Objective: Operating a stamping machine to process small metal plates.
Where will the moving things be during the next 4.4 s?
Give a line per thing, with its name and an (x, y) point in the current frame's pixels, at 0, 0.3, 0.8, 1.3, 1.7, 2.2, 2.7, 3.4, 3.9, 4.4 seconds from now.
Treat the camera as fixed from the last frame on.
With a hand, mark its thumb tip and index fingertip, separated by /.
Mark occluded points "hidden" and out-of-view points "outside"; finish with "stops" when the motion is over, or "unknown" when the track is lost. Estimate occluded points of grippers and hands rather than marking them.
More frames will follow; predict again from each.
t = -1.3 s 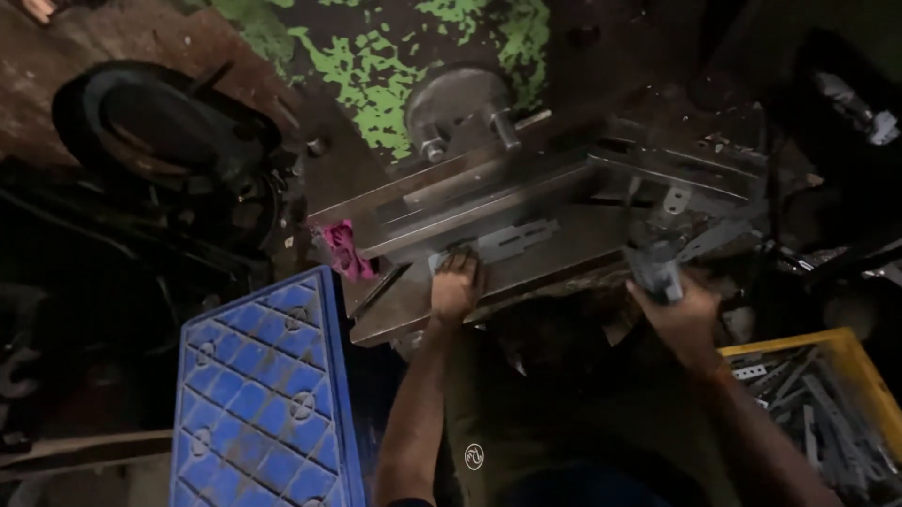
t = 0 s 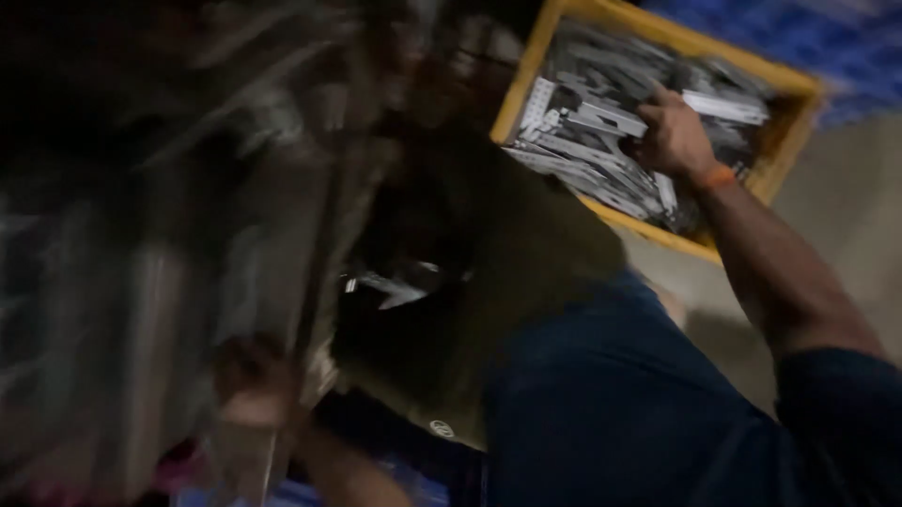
bunch of bent metal brackets: (641, 141) (674, 189) hidden hidden hidden hidden hidden hidden hidden hidden
slotted grey metal plate: (240, 321) (244, 292) (247, 298) (126, 350) (4, 338) outside (158, 260) (336, 180) (422, 194) (418, 172)
slotted grey metal plate: hidden hidden hidden (209, 357) (209, 357) (181, 341) (173, 380) outside outside hidden
left hand: (242, 352)/(247, 368) (257, 335)/(256, 341) (267, 345)/(234, 360) (153, 446)/(103, 437) (42, 396)/(6, 372) (209, 373)/(189, 358) (213, 389)/(217, 388) (101, 438)/(73, 427) (18, 432)/outside outside
right hand: (619, 148)/(636, 125) (698, 216)/(703, 174) (606, 167)/(611, 139) (406, 262)/(387, 239) (411, 257)/(394, 234) (400, 248)/(384, 228) (190, 326)/(152, 307) (332, 219)/(326, 208) (399, 185)/(398, 199) (395, 184)/(393, 192)

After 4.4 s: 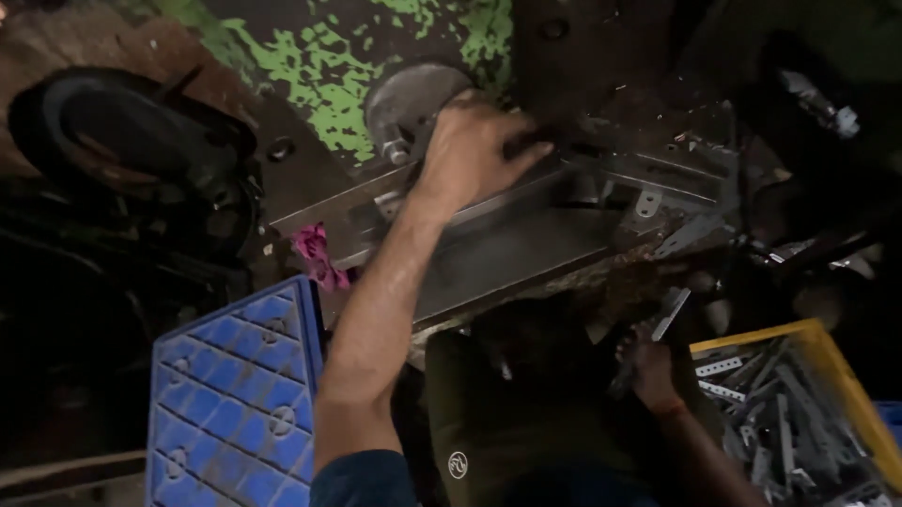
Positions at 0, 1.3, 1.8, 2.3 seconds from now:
slotted grey metal plate: (651, 339) outside hidden hidden
right hand: (639, 326)/(630, 329) outside (848, 458)/(856, 480) (678, 367)/(696, 359)

